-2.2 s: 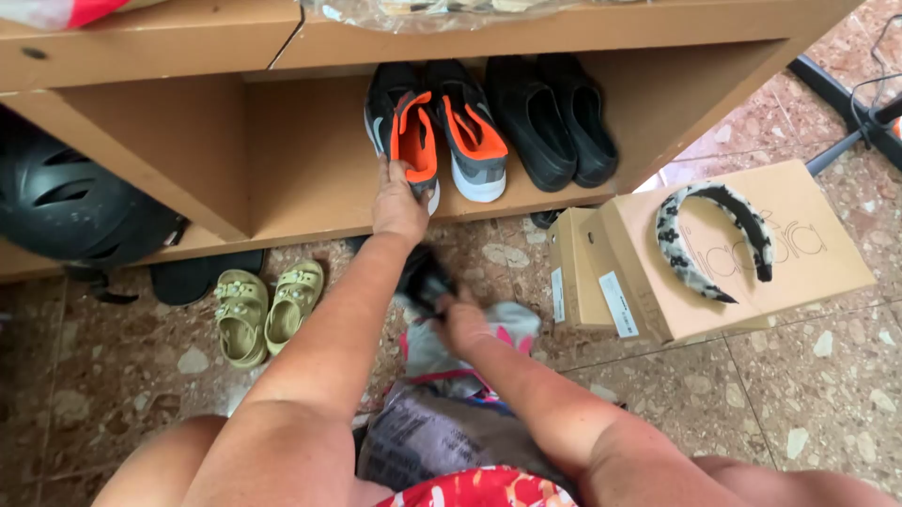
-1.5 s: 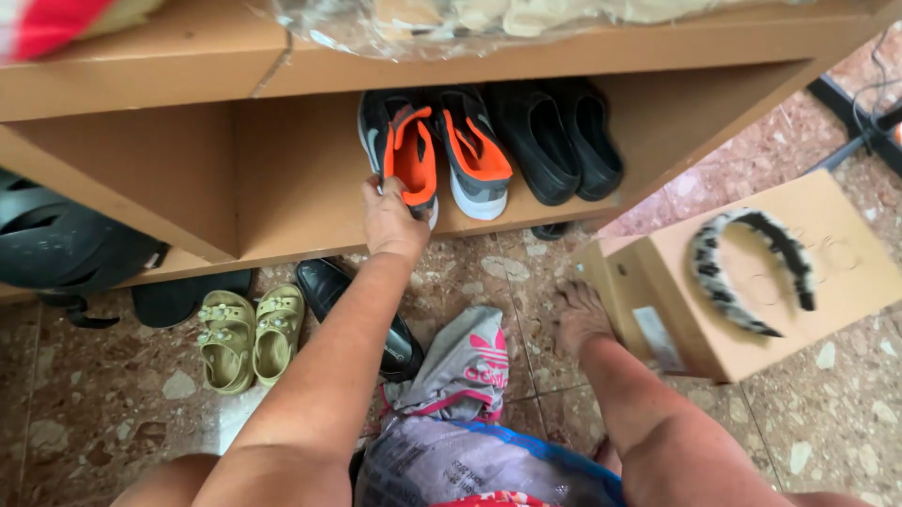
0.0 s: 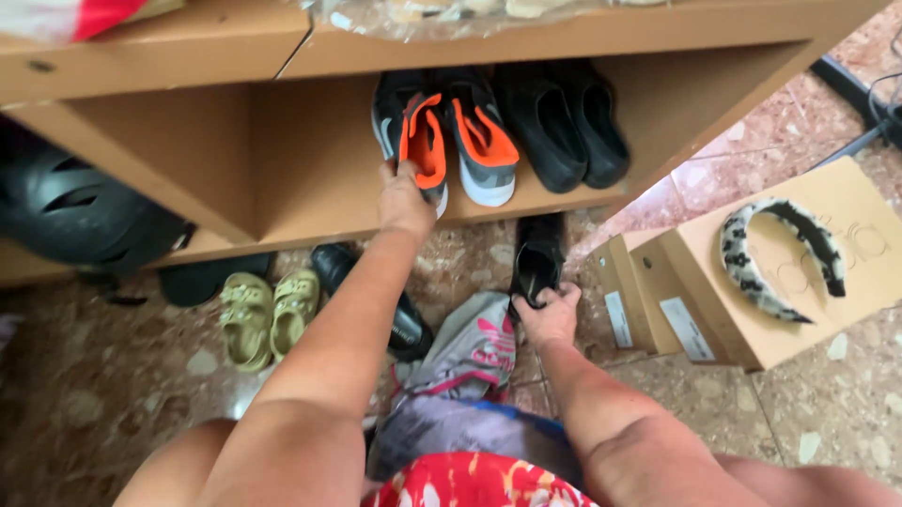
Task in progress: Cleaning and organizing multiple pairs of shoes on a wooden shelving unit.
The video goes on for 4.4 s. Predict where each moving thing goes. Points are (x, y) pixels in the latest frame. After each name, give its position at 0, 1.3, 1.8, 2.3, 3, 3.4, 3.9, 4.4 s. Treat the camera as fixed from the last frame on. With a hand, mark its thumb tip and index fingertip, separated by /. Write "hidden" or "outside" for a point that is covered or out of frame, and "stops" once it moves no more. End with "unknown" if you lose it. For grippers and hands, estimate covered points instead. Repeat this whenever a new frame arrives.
black leather dress shoe: (537, 261) (445, 313) (453, 310) (473, 287) (417, 314) (419, 311) (447, 296) (484, 245)
grey and pink cloth: (468, 349) (468, 349) (526, 308) (549, 277) (508, 228) (562, 204) (540, 247) (505, 293)
left hand: (436, 201)/(418, 168) (441, 271)/(462, 286) (450, 315)/(457, 311) (446, 294)/(460, 281) (399, 319)/(400, 258) (383, 300)/(401, 252) (387, 299)/(416, 244) (401, 251)/(374, 225)
right hand: (514, 298)/(538, 304) (523, 238)/(516, 250) (561, 279)/(565, 278) (587, 250)/(579, 229) (516, 194)/(531, 173) (486, 211)/(490, 187) (553, 182)/(552, 171) (558, 193)/(537, 180)

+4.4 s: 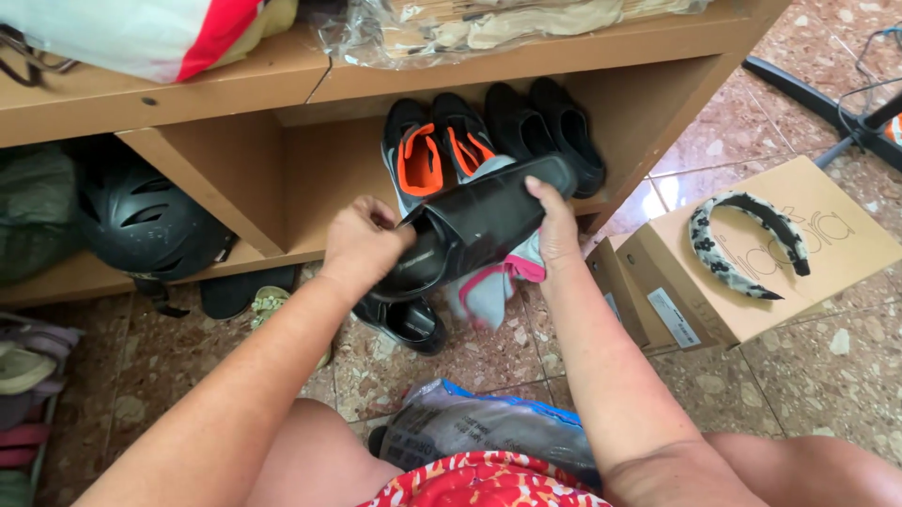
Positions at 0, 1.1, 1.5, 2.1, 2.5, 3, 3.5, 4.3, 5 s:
black leather dress shoe: (472, 228) (419, 231) (496, 216) (427, 241) (419, 242) (399, 235) (385, 246) (431, 243) (447, 203)
grey and pink cloth: (498, 275) (529, 254) (452, 265) (476, 251) (513, 239) (534, 235) (487, 244) (468, 261) (454, 282)
left hand: (407, 237)/(385, 220) (370, 178)/(423, 205) (391, 176)/(460, 197) (387, 168)/(456, 191) (387, 164)/(456, 189) (452, 250)/(437, 266) (429, 295)/(432, 279) (419, 223)/(418, 224) (402, 203)/(414, 203)
right hand: (529, 184)/(516, 179) (529, 198)/(529, 185) (417, 215)/(418, 190) (468, 196)/(471, 179) (446, 211)/(449, 192) (547, 164)/(544, 163) (467, 202)/(475, 197) (496, 197)/(502, 184) (456, 252)/(493, 234)

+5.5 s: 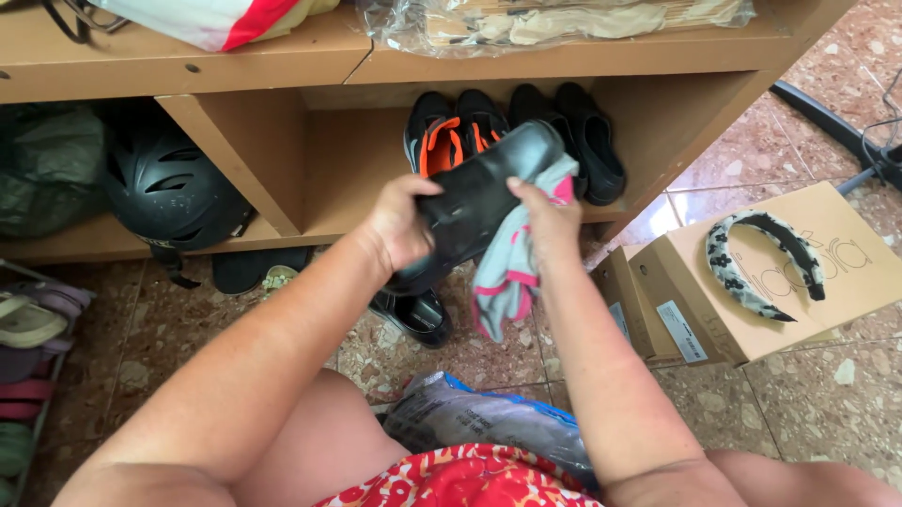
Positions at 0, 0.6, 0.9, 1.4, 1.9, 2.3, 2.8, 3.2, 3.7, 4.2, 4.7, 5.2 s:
black leather dress shoe: (472, 200) (426, 160) (387, 166) (418, 191) (463, 208) (365, 163) (343, 142) (356, 143) (373, 163) stops
black leather dress shoe: (416, 314) (416, 314) (416, 314) (416, 314) (416, 314) (416, 314) (416, 314) (416, 314) (396, 286) (504, 274) (531, 216) (532, 234)
grey and pink cloth: (519, 253) (451, 220) (437, 240) (473, 258) (494, 247) (486, 298) (508, 277) (500, 279) (515, 295) (575, 260) (598, 195) (585, 210)
left hand: (435, 187)/(465, 192) (426, 189)/(438, 200) (376, 178)/(390, 185) (380, 204)/(406, 205) (432, 217)/(466, 223) (315, 157)/(338, 177) (371, 189)/(344, 160) (417, 180)/(399, 151) (402, 298)/(388, 298) (463, 251)/(494, 241) (457, 230)/(427, 225) (453, 221)/(479, 229)
right hand: (510, 174)/(539, 177) (430, 246)/(446, 207) (437, 286)/(432, 244) (523, 216)/(495, 206) (508, 179)/(493, 177) (484, 234)/(474, 244) (492, 225)/(491, 226) (474, 247)/(477, 241) (490, 257)/(495, 249) (545, 238)/(552, 223) (577, 187)/(599, 158) (574, 193)/(593, 164)

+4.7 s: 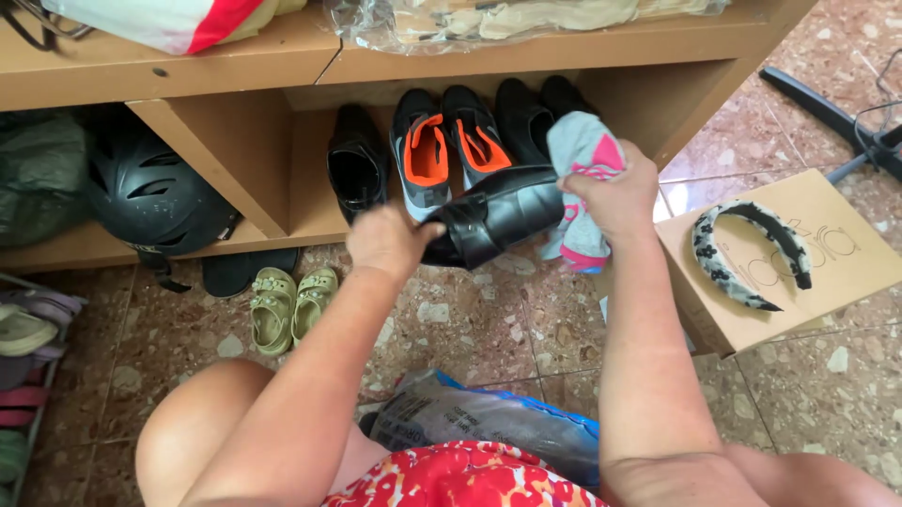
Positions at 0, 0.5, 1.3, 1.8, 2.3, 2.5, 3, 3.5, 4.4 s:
black leather dress shoe: (490, 218) (502, 235) (418, 238) (408, 242) (425, 240) (429, 231) (471, 208) (490, 218) (443, 205)
grey and pink cloth: (582, 190) (570, 206) (515, 212) (544, 250) (504, 221) (508, 212) (520, 203) (524, 261) (530, 192)
left hand: (442, 228)/(412, 223) (439, 219)/(467, 225) (456, 185)/(500, 200) (458, 201)/(486, 221) (432, 170)/(465, 175) (442, 182)/(469, 189) (423, 199)/(444, 193) (442, 215)/(461, 211) (503, 259)/(498, 252)
right hand: (561, 183)/(583, 153) (559, 189)/(578, 159) (482, 194)/(487, 184) (475, 194)/(476, 188) (491, 187)/(494, 185) (501, 190)/(513, 184) (518, 182)/(532, 180) (556, 166)/(560, 166) (497, 175)/(509, 179)

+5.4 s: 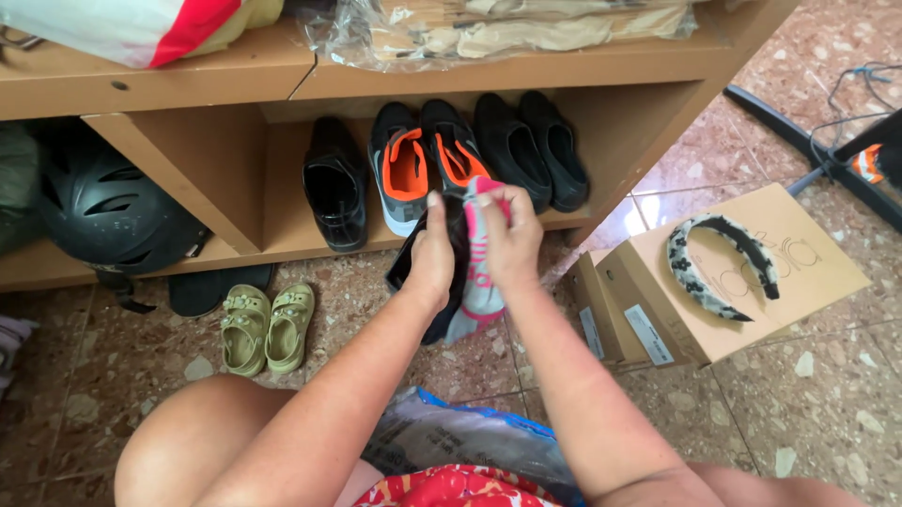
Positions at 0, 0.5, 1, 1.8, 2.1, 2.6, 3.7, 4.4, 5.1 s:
black leather dress shoe: (335, 184) (335, 184) (335, 184) (335, 184) (335, 184) (335, 184) (301, 167) (353, 301) (353, 286)
black leather dress shoe: (430, 268) (437, 261) (438, 273) (418, 257) (426, 243) (432, 250) (232, 229) (269, 268) (286, 268)
grey and pink cloth: (481, 261) (481, 238) (534, 246) (518, 292) (516, 255) (510, 279) (392, 290) (392, 290) (521, 349)
left hand: (432, 196)/(473, 223) (412, 183)/(468, 197) (439, 168)/(430, 221) (391, 140)/(398, 214) (370, 132)/(392, 201) (416, 156)/(409, 211) (261, 142)/(235, 190) (320, 188)/(283, 226) (336, 196)/(301, 224)
right hand: (483, 195)/(486, 202) (466, 211)/(470, 206) (552, 171)/(557, 170) (452, 210)/(462, 212) (490, 206)/(490, 204) (468, 211)/(469, 218) (337, 248)/(334, 201) (370, 308)/(393, 301) (489, 353)/(487, 344)

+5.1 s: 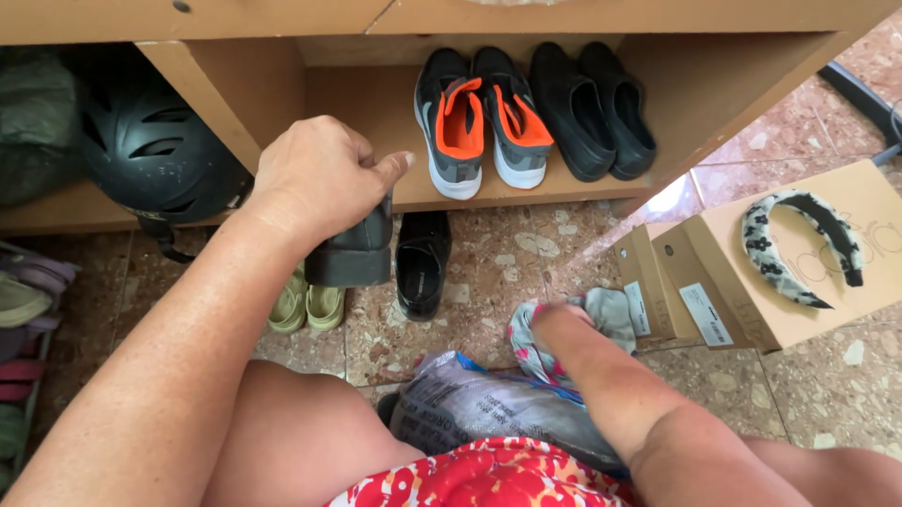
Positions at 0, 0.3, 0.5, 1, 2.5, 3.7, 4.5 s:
black leather dress shoe: (421, 265) (435, 254) (459, 252) (515, 262) (412, 213) (495, 171) (517, 105)
black leather dress shoe: (350, 242) (372, 258) (405, 271) (452, 259) (340, 270) (372, 237) (439, 129)
grey and pink cloth: (571, 331) (591, 331) stops
pair of grey and orange sneakers: (482, 121) (482, 121) (482, 121) (482, 121) (484, 159) (503, 253) (502, 245)
left hand: (408, 162)/(365, 192) (429, 208)/(379, 213) (430, 290)/(405, 236) (476, 317)/(471, 289) (413, 238)/(380, 214) (469, 217)/(410, 191) (517, 197)/(491, 168)
right hand: (527, 329)/(523, 320) (416, 321)/(413, 272) (445, 329)/(443, 305) (516, 334)/(509, 318) (498, 222)/(509, 186) (483, 290)/(498, 265) (482, 286)/(495, 260)

